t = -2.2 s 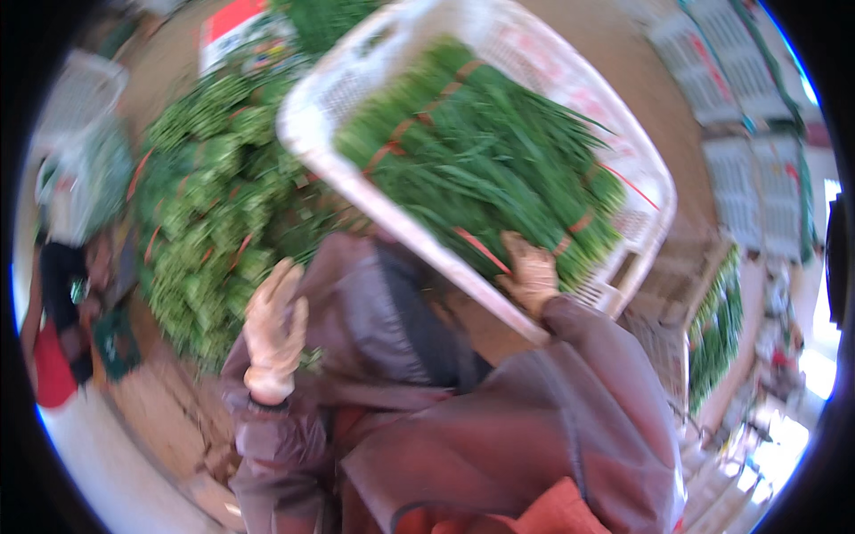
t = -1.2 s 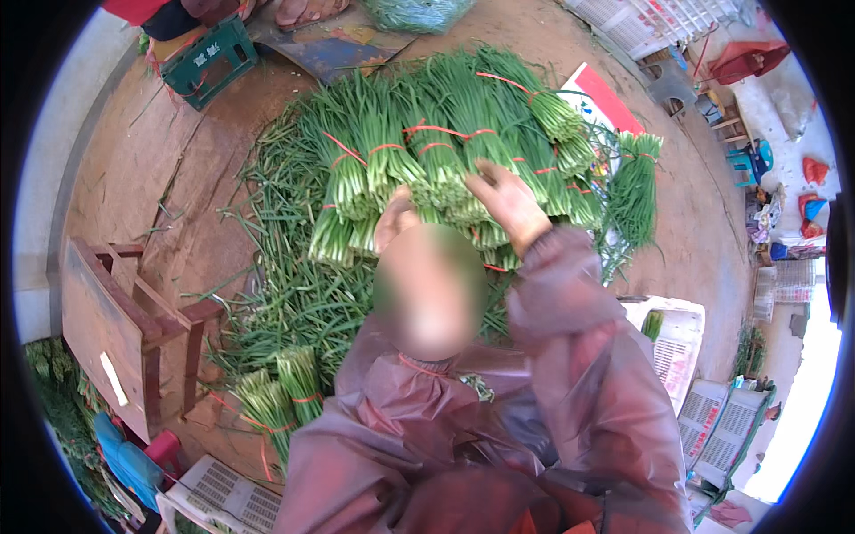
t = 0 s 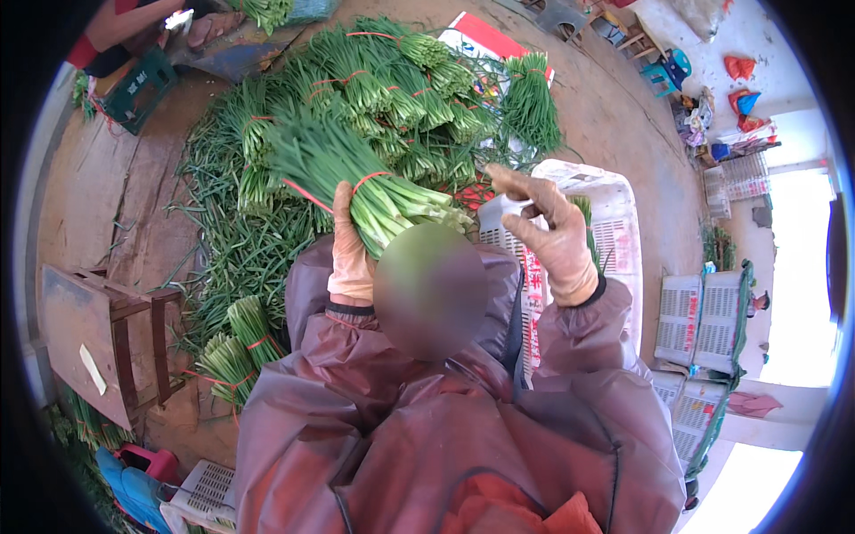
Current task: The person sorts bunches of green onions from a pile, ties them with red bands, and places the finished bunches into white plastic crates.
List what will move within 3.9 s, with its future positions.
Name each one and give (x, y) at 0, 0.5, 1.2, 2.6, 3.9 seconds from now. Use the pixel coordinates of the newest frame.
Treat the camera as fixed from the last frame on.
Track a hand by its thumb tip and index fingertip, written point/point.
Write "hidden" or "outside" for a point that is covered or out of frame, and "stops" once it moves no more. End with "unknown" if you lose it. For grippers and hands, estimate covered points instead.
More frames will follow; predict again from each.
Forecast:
green onion bunch with red band: (350, 180) (378, 268) (288, 262) (359, 323) (442, 260)
left hand: (340, 184)/(389, 176) (323, 227)/(366, 206) (218, 265)/(249, 213) (276, 271)/(310, 224) (419, 250)/(439, 236)
right hand: (498, 222)/(495, 178) (432, 293)/(439, 278) (600, 249)/(595, 239) (406, 306)/(394, 295) (468, 338)/(447, 272)

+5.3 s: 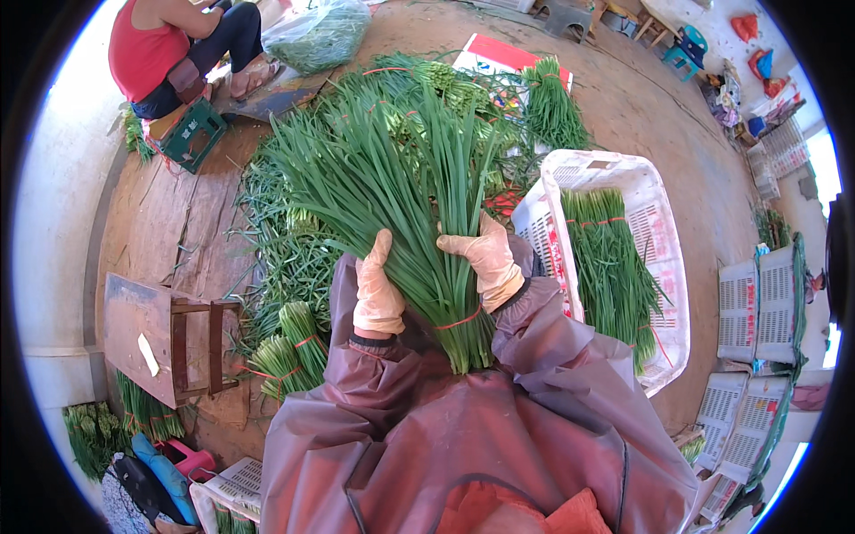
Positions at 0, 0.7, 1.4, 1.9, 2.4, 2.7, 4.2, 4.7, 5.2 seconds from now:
green onion bunch with red band: (421, 240) (475, 207) (450, 238) (419, 229) (407, 184) (705, 231) (610, 300) hidden hidden
thick green onion bunch with red band: (377, 106) (377, 106) (377, 106) (377, 106) (377, 106) (377, 106) (377, 106) (359, 109) (378, 119)
left hand: (386, 233)/(397, 216) (393, 231)/(365, 197) (427, 232)/(434, 222) (422, 239)/(406, 216) (435, 155)/(432, 132) (616, 18)/outside (425, 183)/(425, 175) (354, 153)/(351, 148) (361, 144)/(362, 159)
right hand: (438, 242)/(446, 218) (490, 231)/(456, 231) (455, 257)/(451, 239) (414, 276)/(435, 233) (423, 286)/(421, 186) (637, 244)/(670, 205) (631, 329)/(646, 316) (378, 122)/(401, 88) (402, 144)/(408, 147)

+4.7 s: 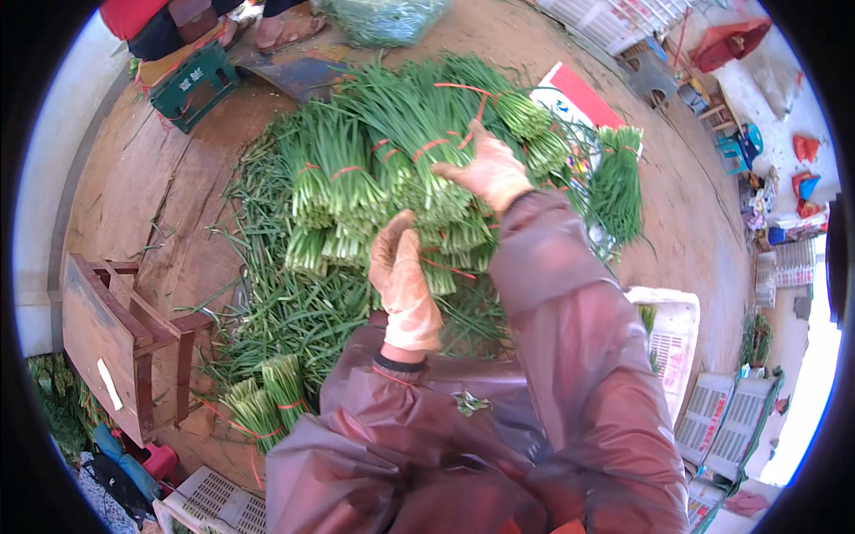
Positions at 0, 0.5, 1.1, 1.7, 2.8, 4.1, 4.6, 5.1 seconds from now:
thick green onion bunch with red band: (422, 140) (432, 171) (542, 437) (533, 499) (557, 523) (567, 494) (568, 491) (560, 470)
left hand: (408, 232)/(404, 217) (420, 213)/(409, 220) (480, 422)/(528, 379) (479, 484)/(485, 415) (505, 448)/(506, 413) (520, 445)/(512, 412) (507, 438)/(504, 405) (501, 432)/(497, 403)
right hand: (446, 175)/(486, 129) (473, 224)/(470, 215) (534, 448)/(516, 407) (491, 465)/(506, 398) (543, 427)/(575, 396) (552, 425)/(579, 390) (538, 428)/(612, 385) (524, 419)/(553, 392)

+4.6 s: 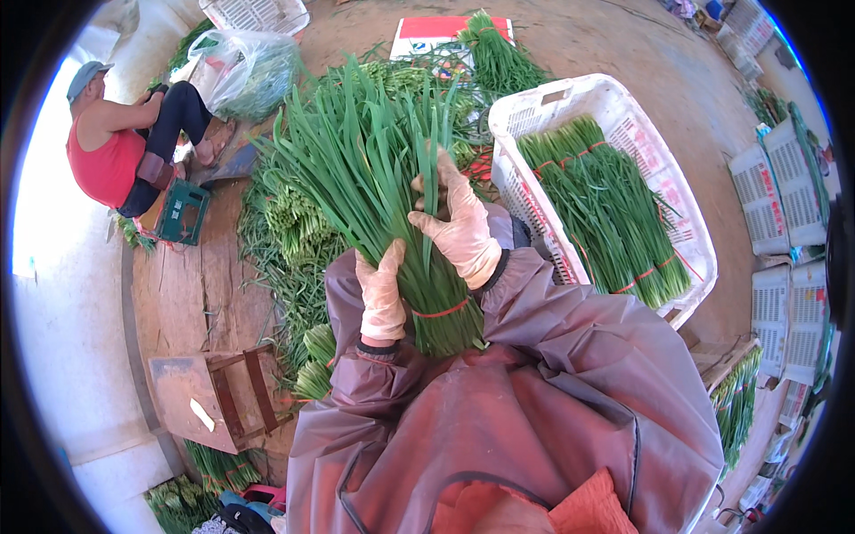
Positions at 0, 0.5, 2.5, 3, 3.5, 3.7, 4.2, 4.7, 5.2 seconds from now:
thick green onion bunch with red band: (403, 227) (395, 220) (403, 221) (397, 225) (400, 225) (398, 224) (384, 200) (396, 221) (386, 219)
left hand: (399, 243)/(386, 223) (394, 241)/(384, 225) (398, 245)/(374, 228) (391, 254)/(374, 227) (373, 239)/(373, 227) (370, 241)/(369, 224) (358, 198)/(337, 182) (362, 229)/(393, 215) (372, 240)/(374, 226)
right hand: (411, 220)/(432, 152) (393, 218)/(396, 188) (383, 318)/(383, 308) (455, 181)/(464, 134) (405, 209)/(410, 179) (408, 208)/(414, 179) (410, 269)/(412, 227) (458, 276)/(417, 279) (407, 248)/(416, 200)

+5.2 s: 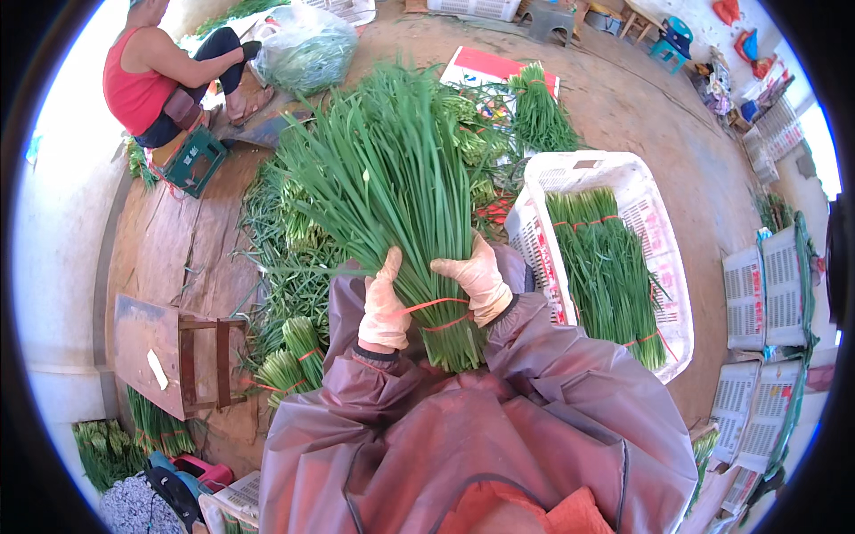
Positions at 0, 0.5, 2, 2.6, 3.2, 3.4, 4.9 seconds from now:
thick green onion bunch with red band: (414, 234) (424, 229) (394, 231) (400, 244) (389, 251) (389, 250) (404, 245)
left hand: (398, 250)/(399, 238) (430, 245)/(410, 229) (398, 240)/(356, 217) (354, 256)/(357, 236) (347, 249)/(355, 237) (353, 250)/(361, 240) (388, 255)/(382, 236)
right hand: (427, 267)/(444, 224) (446, 246)/(462, 174) (394, 248)/(402, 190) (420, 230)/(422, 199) (425, 245)/(410, 204) (415, 286)/(401, 266) (340, 107)/(337, 101)

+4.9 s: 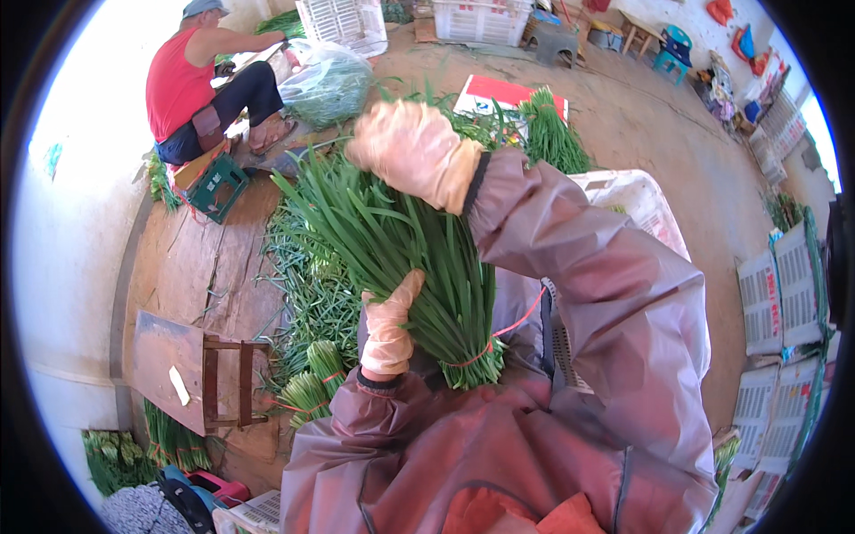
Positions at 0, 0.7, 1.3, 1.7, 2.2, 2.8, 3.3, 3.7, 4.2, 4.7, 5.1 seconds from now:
thick green onion bunch with red band: (427, 267) (449, 245) (444, 248) (382, 265) (377, 292) (366, 288) (324, 306) (329, 304) (334, 303) (346, 298) (337, 299)
left hand: (412, 278)/(406, 260) (417, 205)/(425, 183) (427, 275)/(464, 281) (370, 286)/(420, 274) (367, 309)/(411, 294) (362, 317)/(397, 296) (306, 328)/(335, 298) (328, 320)/(369, 298) (321, 320)/(356, 294) (335, 311)/(373, 290) (339, 312)/(379, 291)
right hand: (364, 141)/(361, 135) (454, 284)/(443, 260) (453, 240)/(447, 248) (433, 283)/(435, 264) (422, 310)/(426, 301) (436, 321)/(438, 314) (522, 257)/(511, 247) (391, 323)/(386, 307) (483, 317)/(488, 310) (565, 117)/(555, 112) (401, 325)/(412, 314)

